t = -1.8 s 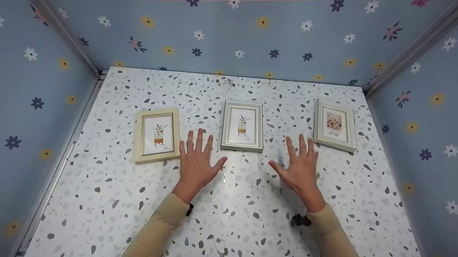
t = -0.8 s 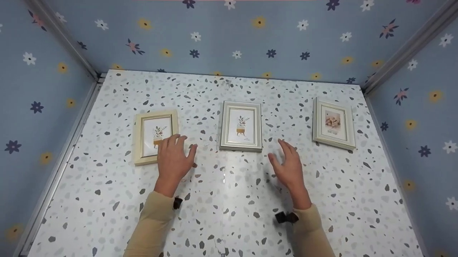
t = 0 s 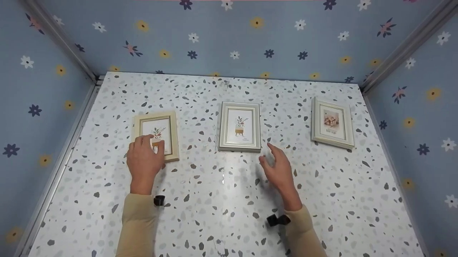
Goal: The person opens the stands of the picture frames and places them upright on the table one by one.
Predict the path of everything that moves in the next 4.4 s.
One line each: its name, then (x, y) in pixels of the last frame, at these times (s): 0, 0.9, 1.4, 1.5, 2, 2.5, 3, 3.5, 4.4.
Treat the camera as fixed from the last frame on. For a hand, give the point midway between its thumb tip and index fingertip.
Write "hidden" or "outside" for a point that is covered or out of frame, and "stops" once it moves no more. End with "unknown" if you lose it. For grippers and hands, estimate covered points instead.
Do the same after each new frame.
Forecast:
left hand: (152, 136) (137, 137) (134, 133) (133, 132) stops
right hand: (259, 147) (254, 150) (253, 151) (252, 151) (251, 153) stops

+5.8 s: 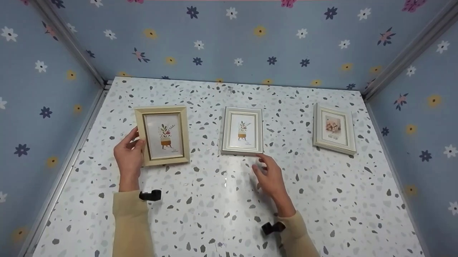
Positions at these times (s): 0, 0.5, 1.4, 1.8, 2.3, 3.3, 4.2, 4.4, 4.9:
cream wooden picture frame: (164, 135) (172, 135) (202, 145) (209, 148) (212, 155) (218, 158) (219, 159) (218, 160) (215, 161)
left hand: (135, 129) (143, 127) (178, 132) (188, 134) (199, 137) (207, 138) (205, 140) stops
right hand: (249, 156) (248, 154) (247, 150) (245, 150) (236, 153) (219, 162) (224, 161) (227, 159) (233, 156)

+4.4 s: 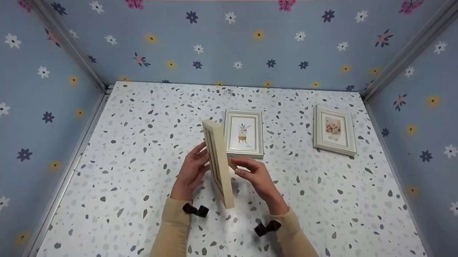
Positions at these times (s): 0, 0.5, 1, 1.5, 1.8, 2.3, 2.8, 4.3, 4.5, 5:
cream wooden picture frame: (218, 162) (216, 163) (219, 163) (218, 162) (218, 160) (218, 157) (219, 154) (198, 142) (193, 139) (182, 132)
left hand: (205, 143) (204, 145) (206, 146) (202, 146) (200, 146) (195, 146) (192, 147) (171, 137) (167, 133) (155, 128)
right hand: (228, 162) (234, 158) (235, 157) (239, 156) (241, 156) (240, 156) (239, 153) (215, 140) (210, 137) (198, 131)

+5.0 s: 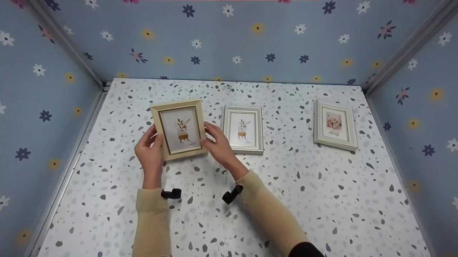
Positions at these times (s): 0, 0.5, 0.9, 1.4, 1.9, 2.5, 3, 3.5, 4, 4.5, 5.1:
left hand: (154, 126) (153, 125) (152, 128) (151, 131) (152, 136) (163, 140) (195, 138) (214, 132) (218, 130) (221, 131) (222, 132)
right hand: (197, 127) (196, 128) (196, 131) (196, 132) (203, 132) (219, 131) (238, 131) (254, 129) (260, 127) (262, 127) (265, 127)

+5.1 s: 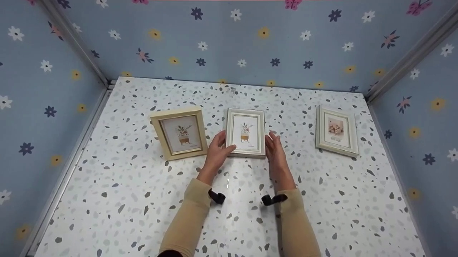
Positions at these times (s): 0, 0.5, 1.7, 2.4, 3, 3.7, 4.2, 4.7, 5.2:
silver picture frame with plant print: (245, 132) (247, 131) (252, 134) (250, 134) (249, 135) (244, 138) (243, 142) (238, 147) (232, 148)
right hand: (268, 131) (270, 132) (270, 132) (266, 136) (267, 137) (264, 141) (264, 143) (257, 146) (243, 154)

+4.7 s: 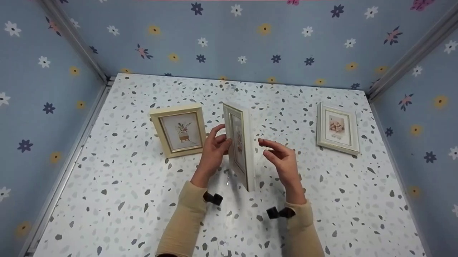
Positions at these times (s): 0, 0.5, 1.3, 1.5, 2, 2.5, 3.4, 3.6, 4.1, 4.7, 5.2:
silver picture frame with plant print: (238, 145) (233, 146) (233, 147) (233, 147) (235, 148) (244, 146) (249, 145) (249, 145) (251, 145) (255, 145) (260, 140)
left hand: (224, 128) (223, 127) (222, 129) (221, 130) (220, 131) (224, 132) (227, 131) (227, 132) (228, 133) (229, 134) (234, 133)
right hand: (257, 143) (244, 151) (243, 151) (246, 150) (254, 148) (256, 147) (260, 143) (267, 141) (267, 144) (273, 142) (278, 137)

